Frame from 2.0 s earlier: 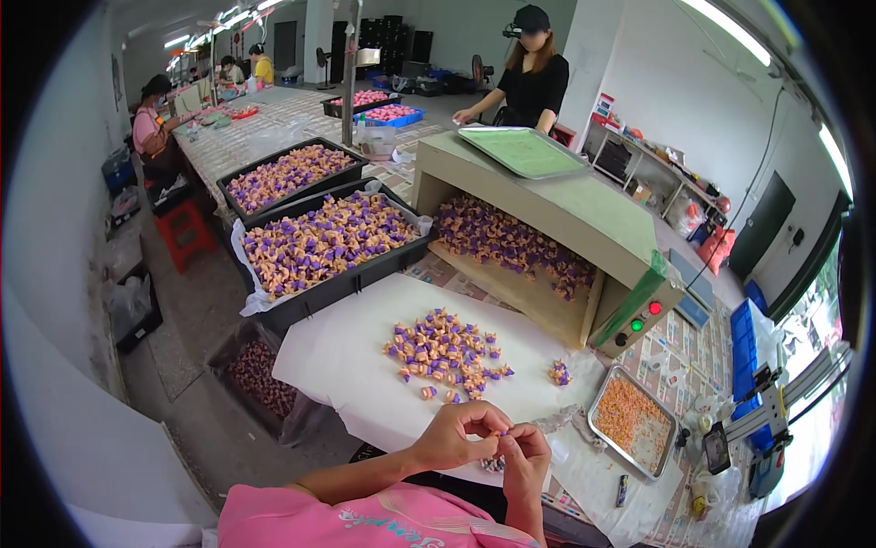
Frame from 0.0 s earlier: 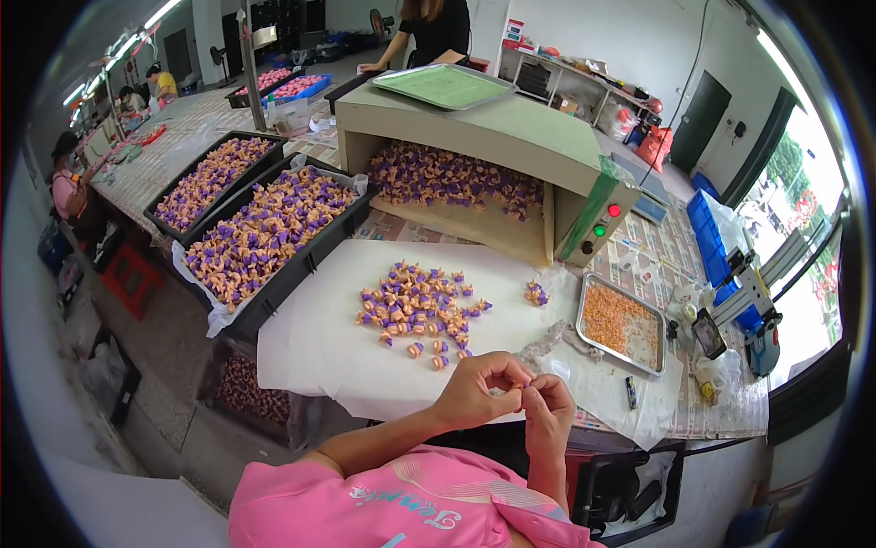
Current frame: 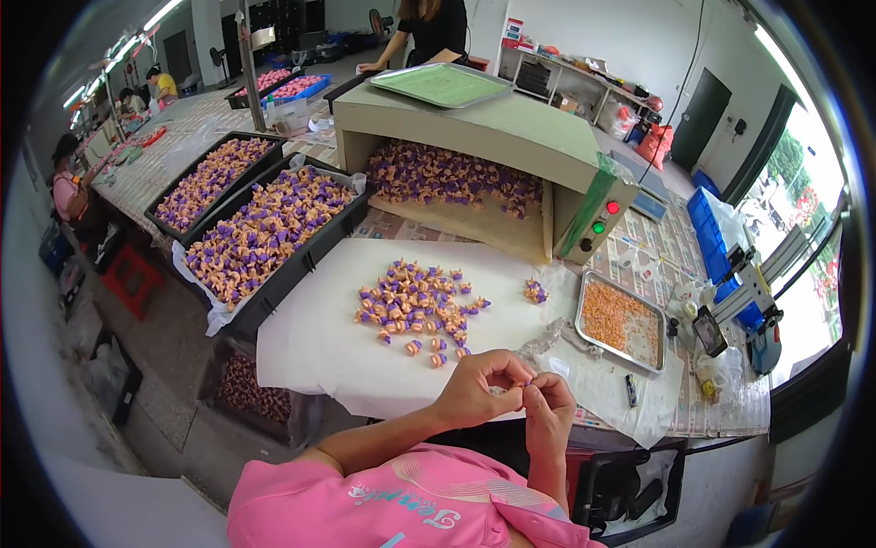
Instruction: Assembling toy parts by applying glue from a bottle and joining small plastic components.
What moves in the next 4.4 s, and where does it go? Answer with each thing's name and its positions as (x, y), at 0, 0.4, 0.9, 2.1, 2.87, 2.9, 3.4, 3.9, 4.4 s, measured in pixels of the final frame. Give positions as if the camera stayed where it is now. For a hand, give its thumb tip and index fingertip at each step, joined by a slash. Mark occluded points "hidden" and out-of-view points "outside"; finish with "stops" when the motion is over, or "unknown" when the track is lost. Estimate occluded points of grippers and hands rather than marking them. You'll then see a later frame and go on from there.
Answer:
purple and peach toy figure: (526, 384) (547, 400) (495, 396) (486, 335) (517, 311) (519, 312) (565, 319) (599, 326) (554, 308)
left hand: (520, 392)/(526, 384) (545, 406)/(548, 400) (489, 405)/(495, 395) (481, 339)/(484, 330) (516, 314)/(519, 306) (518, 314)/(521, 306) (567, 322)/(571, 314) (598, 328)/(601, 322) (549, 314)/(553, 305)
right hand: (532, 387)/(533, 386) (551, 401)/(550, 400) (502, 396)/(502, 394) (490, 339)/(491, 340) (520, 315)/(521, 316) (523, 314)/(523, 315) (568, 323)/(568, 323) (597, 330)/(598, 330) (561, 324)/(562, 315)

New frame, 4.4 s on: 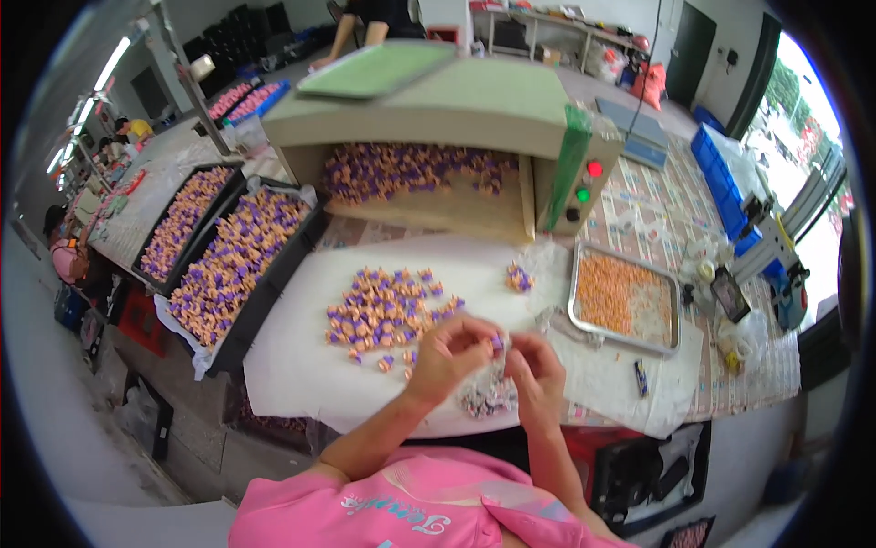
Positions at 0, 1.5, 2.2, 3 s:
purple and peach toy figure: (494, 342) (474, 358) hidden hidden
left hand: (488, 350)/(492, 339) (468, 364)/(474, 355) (447, 324)/(455, 308) (542, 383)/(558, 351)
right hand: (509, 357)/(513, 342) (503, 411)/(501, 402) (530, 412)/(528, 405) (719, 516)/(747, 495)

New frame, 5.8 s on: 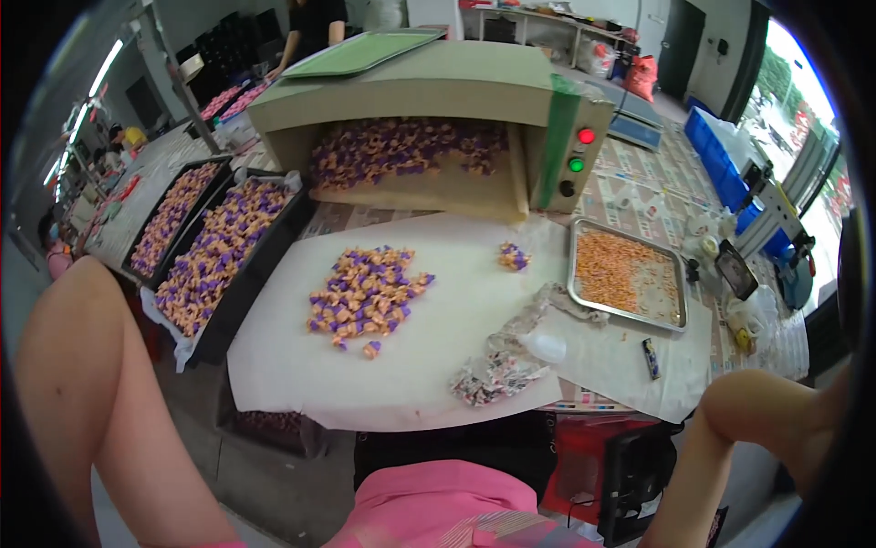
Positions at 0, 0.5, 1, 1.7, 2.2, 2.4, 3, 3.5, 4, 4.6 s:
left hand: (196, 453)/(172, 377) (115, 514)/(58, 434) outside/(206, 516) outside unknown

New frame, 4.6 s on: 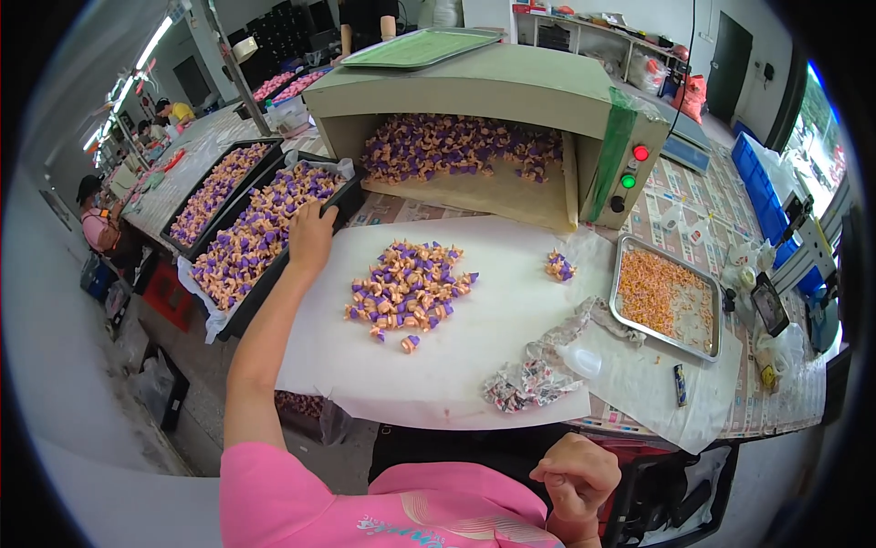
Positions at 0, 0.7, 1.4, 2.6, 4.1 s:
white plastic glue bottle: (580, 360) (580, 360) (580, 360) (610, 368) (587, 383)
left hand: (328, 222)/(332, 211) (320, 212)/(328, 201) (514, 320)/(527, 299) (560, 308)/(567, 301) (542, 368)/(539, 357)
right hand: (541, 468)/(542, 464) (550, 417)/(550, 408) (624, 385)/(626, 373) (611, 362)/(616, 353) (577, 380)/(593, 371)

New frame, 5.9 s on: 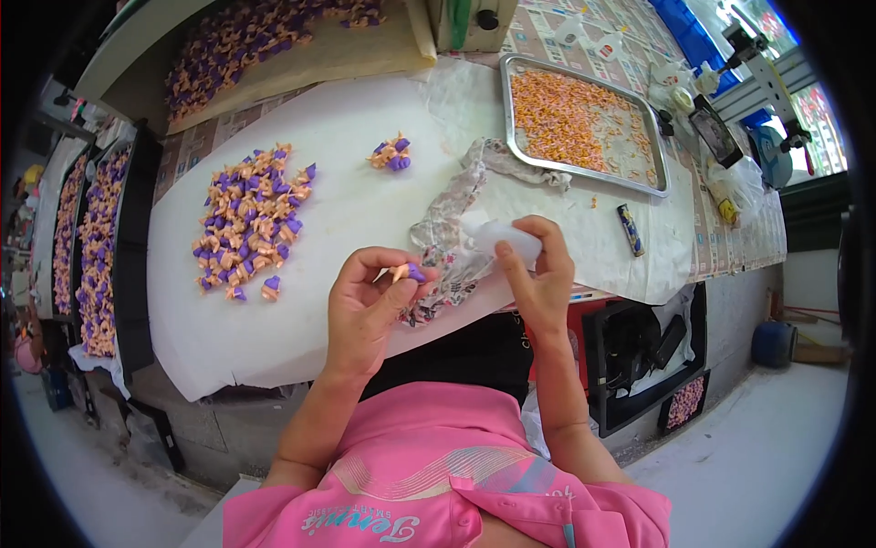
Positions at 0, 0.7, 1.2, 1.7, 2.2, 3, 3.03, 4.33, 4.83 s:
white plastic glue bottle: (505, 242) (503, 223) stops
purple and peach toy figure: (408, 274) (432, 295) (413, 291) (423, 291) (447, 302) (453, 293) (454, 291) (449, 298) (462, 307)
tiny orange plastic part: hidden hidden hidden hidden hidden (523, 260) (523, 259) (456, 301) (464, 309)
left hand: (413, 281)/(404, 261) (437, 305)/(427, 279) (417, 304)/(407, 279) (426, 308)/(420, 280) (443, 309)/(440, 282) (456, 304)/(445, 275) (457, 302)/(444, 272) (451, 304)/(446, 286) (454, 305)/(461, 297)
right hand: (503, 246)/(519, 226) (548, 128)/(547, 122) (534, 121)/(538, 119) (547, 123)/(552, 121) (578, 119)/(575, 113) (534, 268)/(526, 251) (533, 268)/(524, 253) (463, 305)/(472, 285) (476, 306)/(488, 299)

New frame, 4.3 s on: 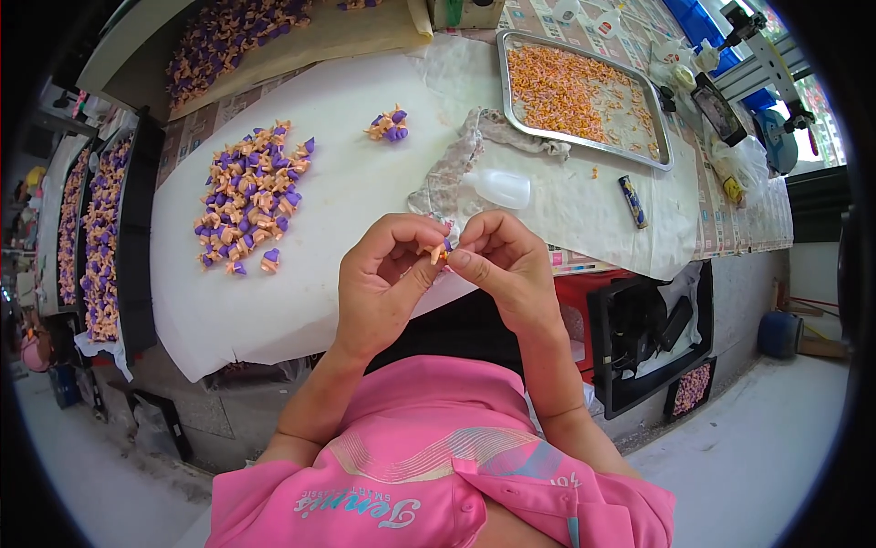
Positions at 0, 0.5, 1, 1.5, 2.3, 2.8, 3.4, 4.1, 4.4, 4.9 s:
purple and peach toy figure: (439, 252) (454, 262) (447, 262) (442, 269) (456, 277) (455, 279) (454, 282) (455, 276) (455, 279) (459, 272)
tiny orange plastic part: (446, 255) (456, 265) (450, 265) (444, 273) (457, 278) (456, 280) (456, 283) (452, 282) (451, 286) (452, 270)
left hand: (442, 258)/(436, 239) (446, 261)/(452, 251) (444, 267)/(444, 252) (436, 278)/(443, 262) (452, 285)/(459, 265) (452, 286)/(460, 270) (451, 290)/(459, 274) (450, 286)/(455, 270) (447, 291)/(453, 276) (450, 272)/(454, 258)
right hand: (453, 258)/(463, 239) (468, 261)/(482, 255) (461, 265)/(480, 256) (455, 273)/(468, 260) (469, 283)/(476, 274) (467, 284)/(476, 278) (467, 287)/(474, 279) (466, 288)/(471, 276) (465, 291)/(472, 277) (465, 290)/(472, 265)

